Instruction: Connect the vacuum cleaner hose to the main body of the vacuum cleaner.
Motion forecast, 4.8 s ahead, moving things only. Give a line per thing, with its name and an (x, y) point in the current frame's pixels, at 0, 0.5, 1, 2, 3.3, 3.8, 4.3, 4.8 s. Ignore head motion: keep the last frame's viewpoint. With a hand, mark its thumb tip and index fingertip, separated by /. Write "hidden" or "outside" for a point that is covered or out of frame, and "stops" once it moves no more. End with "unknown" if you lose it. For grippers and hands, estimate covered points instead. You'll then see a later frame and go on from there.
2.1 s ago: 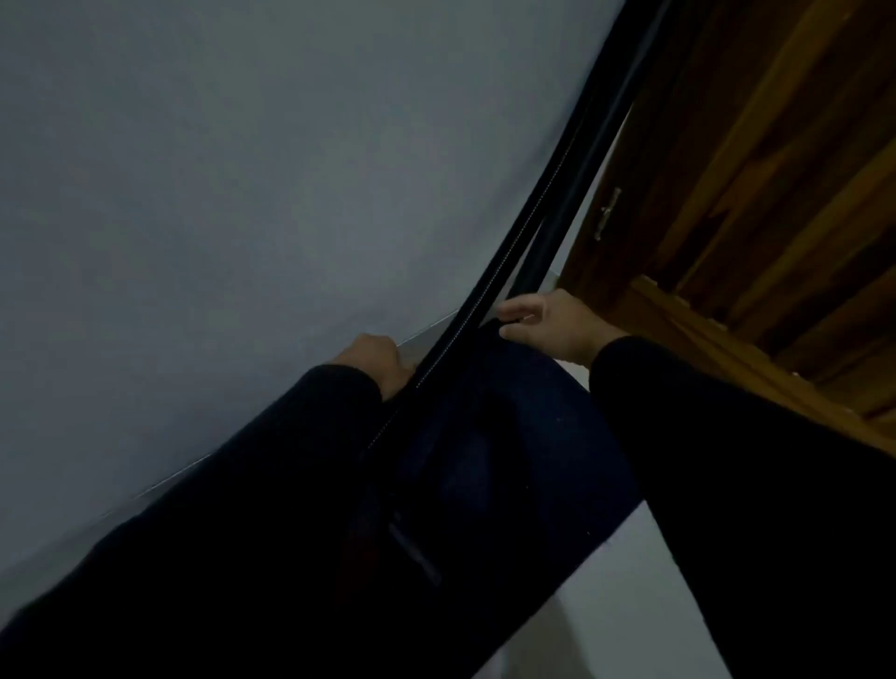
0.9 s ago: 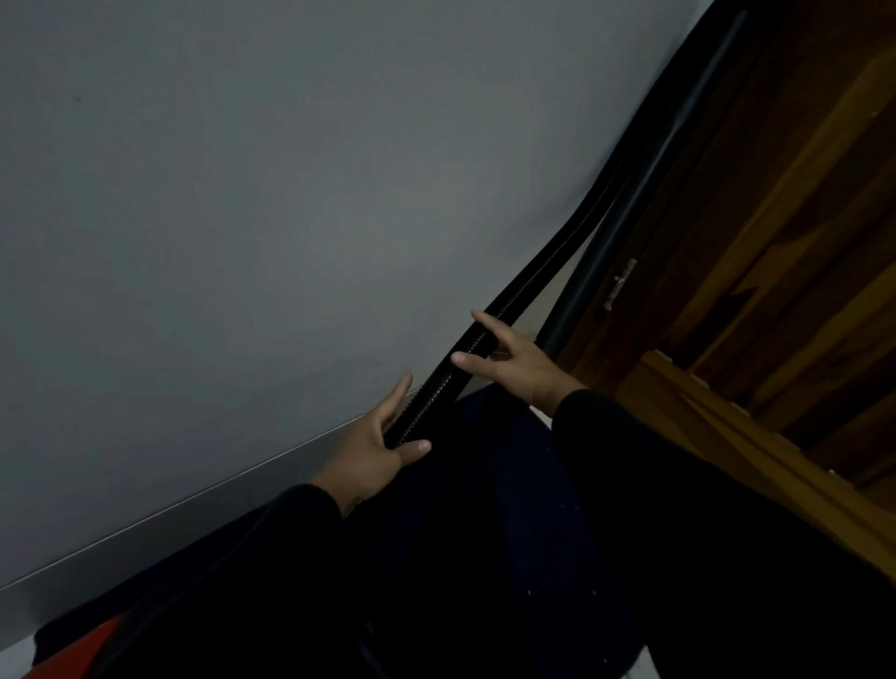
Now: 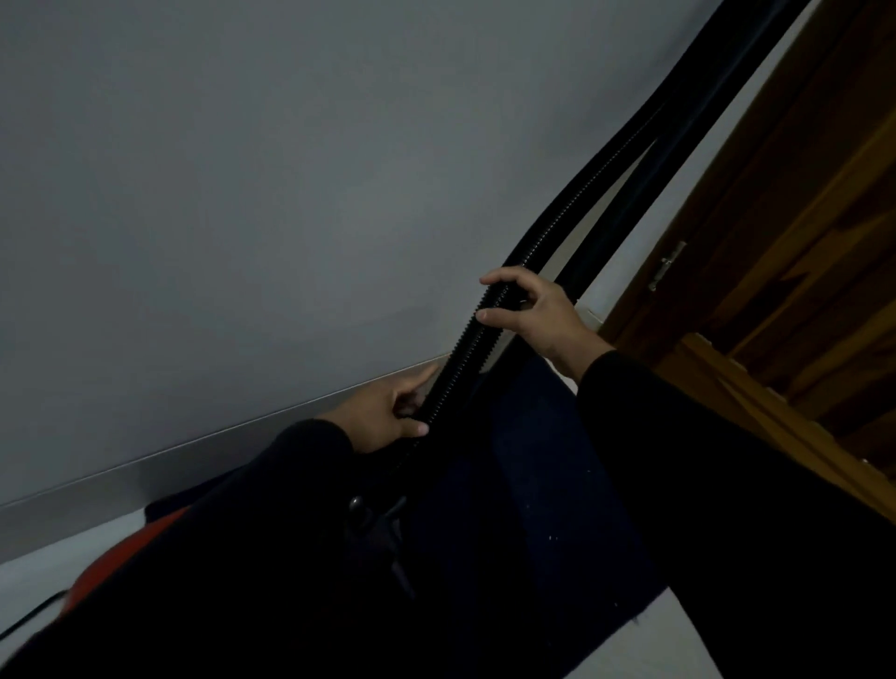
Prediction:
red vacuum cleaner body: (140, 553) (140, 553) (140, 553) (233, 670) hidden hidden hidden hidden
black ribbed vacuum hose: (560, 224) (517, 252) (489, 274) (485, 179) hidden hidden hidden hidden
black vacuum rod with floor nozzle: (616, 224) (616, 224) (537, 288) (545, 238) hidden hidden hidden hidden
left hand: (425, 429)/(438, 361) (381, 463)/(403, 385) (301, 547)/(338, 455) (269, 511)/(294, 448) unknown
right hand: (476, 319)/(480, 285) (404, 378)/(415, 346) (406, 374)/(417, 347) (407, 314)/(421, 298) unknown

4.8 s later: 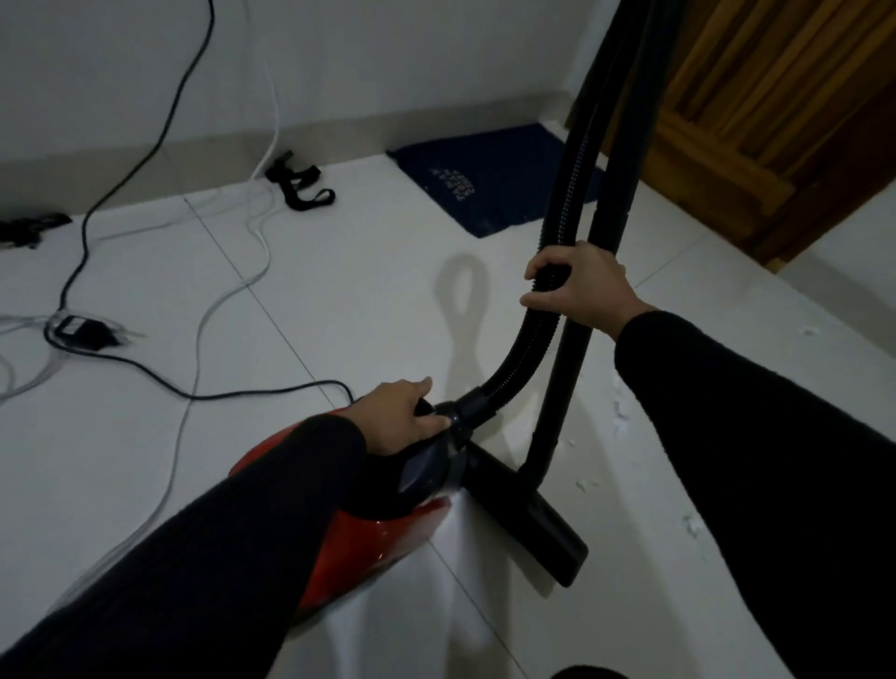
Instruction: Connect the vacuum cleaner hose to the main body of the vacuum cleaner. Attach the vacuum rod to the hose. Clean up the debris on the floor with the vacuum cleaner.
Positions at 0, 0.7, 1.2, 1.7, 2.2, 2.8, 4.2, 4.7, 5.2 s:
red vacuum cleaner body: (375, 504) (335, 514) (335, 499) stops
black ribbed vacuum hose: (574, 175) (550, 197) (523, 190) (511, 215) (531, 198) (560, 258) hidden hidden hidden
black vacuum rod with floor nozzle: (595, 273) (577, 271) (565, 272) (560, 273) (570, 271) (585, 216) (555, 490) outside outside
left hand: (449, 417)/(430, 384) (316, 522)/(361, 429) (244, 533)/(341, 419) (234, 554)/(335, 424) (248, 489)/(341, 384) (550, 181)/(636, 156) unknown
right hand: (515, 302)/(525, 282) (497, 318)/(504, 293) (491, 318)/(493, 291) (487, 322)/(491, 295) (492, 314)/(490, 259) (515, 333)/(569, 240) (560, 425)/(593, 466) outside outside

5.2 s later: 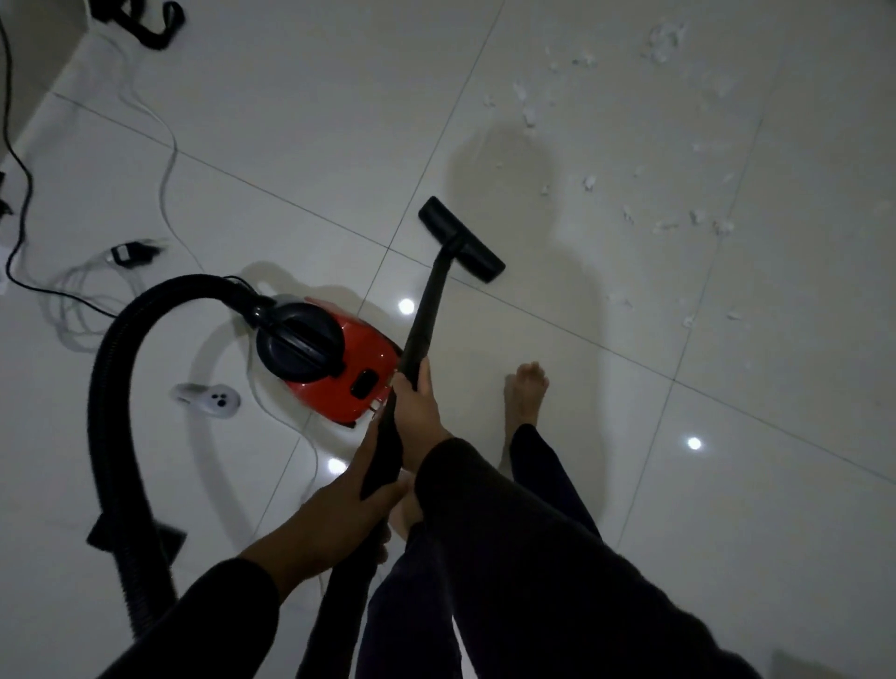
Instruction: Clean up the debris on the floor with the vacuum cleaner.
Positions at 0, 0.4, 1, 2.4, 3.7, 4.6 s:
black ribbed vacuum hose: (109, 420) (160, 361) (275, 176) outside outside outside
black vacuum rod with floor nozzle: (406, 385) (447, 332) (503, 196) outside outside outside
left hand: (413, 473)/(392, 404) (446, 417)/(432, 366) (530, 230)/(505, 194) outside outside outside
right hand: (390, 378)/(415, 354) (434, 318)/(459, 301) (486, 187)/(504, 190) outside outside outside

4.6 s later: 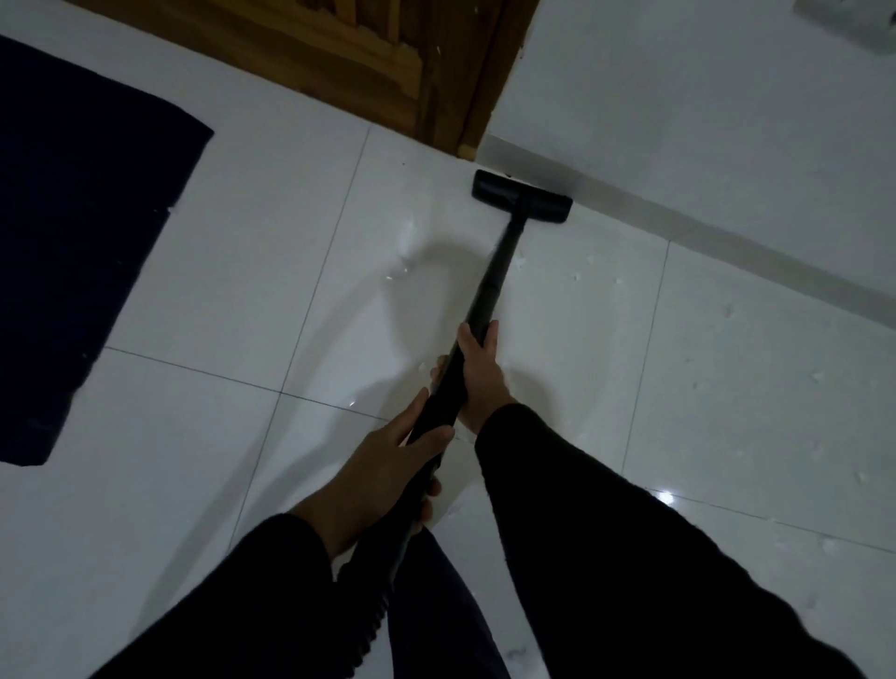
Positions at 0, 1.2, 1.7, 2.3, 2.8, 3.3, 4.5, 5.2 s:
black ribbed vacuum hose: (357, 623) outside outside outside outside outside outside outside
black vacuum rod with floor nozzle: (459, 361) (400, 539) (406, 592) outside outside outside outside outside
left hand: (453, 428)/(447, 375) outside/(385, 598) outside/(399, 672) outside outside outside outside outside
right hand: (451, 330)/(484, 318) (401, 474)/(429, 448) (404, 514)/(427, 486) (366, 663)/(386, 614) outside/(380, 652) outside/(440, 652) outside outside

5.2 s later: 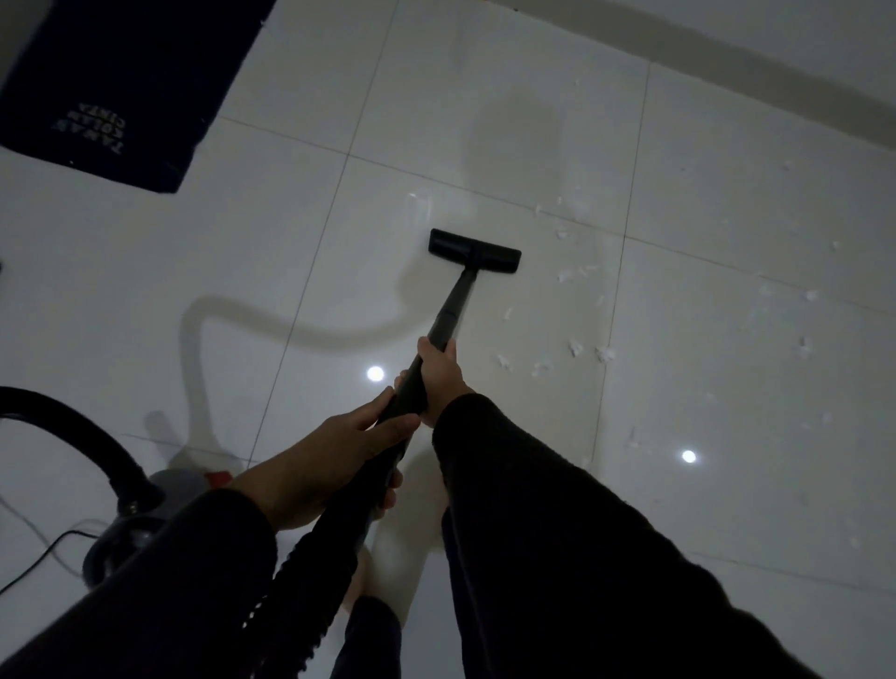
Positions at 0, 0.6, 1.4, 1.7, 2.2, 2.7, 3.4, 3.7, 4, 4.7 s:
black ribbed vacuum hose: (56, 420) outside outside outside outside outside outside outside outside (140, 612)
black vacuum rod with floor nozzle: (423, 367) (366, 503) outside outside outside outside outside outside outside (486, 570)
left hand: (417, 416)/(416, 379) (338, 601)/(346, 532) outside outside outside outside outside outside outside outside/(471, 622)
right hand: (415, 344)/(435, 336) (363, 461)/(390, 443) (316, 620)/(352, 581) outside/(294, 651) outside outside outside outside/(482, 666) outside/(484, 641) (472, 540)/(495, 511)

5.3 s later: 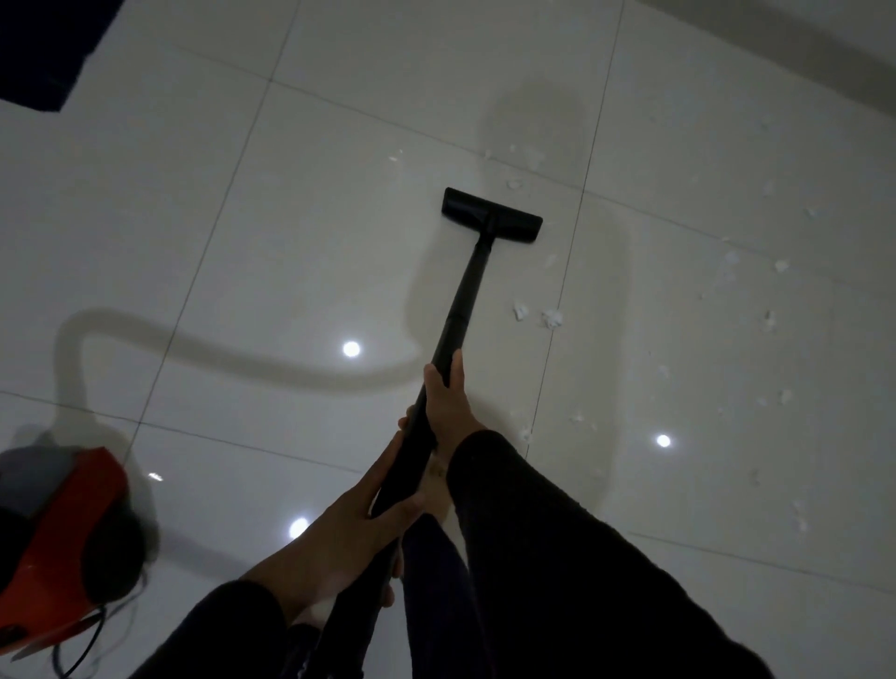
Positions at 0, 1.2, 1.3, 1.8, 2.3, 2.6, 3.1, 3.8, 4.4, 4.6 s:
black ribbed vacuum hose: hidden (405, 241) (408, 217) (479, 87) (522, 28) (535, 42) (497, 128) (500, 326) (505, 520) (494, 580)
black vacuum rod with floor nozzle: (438, 375) (494, 83) (503, 64) outside outside outside (596, 24) (601, 165) (602, 300) (599, 345)
left hand: (431, 494)/(416, 420) (500, 96)/(483, 61) (508, 72)/(490, 39) outside outside outside outside (635, 175)/(615, 140) (651, 365)/(615, 308) (652, 427)/(611, 362)
right hand: (424, 368)/(452, 350) (476, 99)/(502, 108) (484, 81)/(508, 91) outside/(549, 3) outside outside (572, 44)/(597, 59) (577, 176)/(596, 184) (573, 291)/(590, 290) (562, 326)/(582, 321)

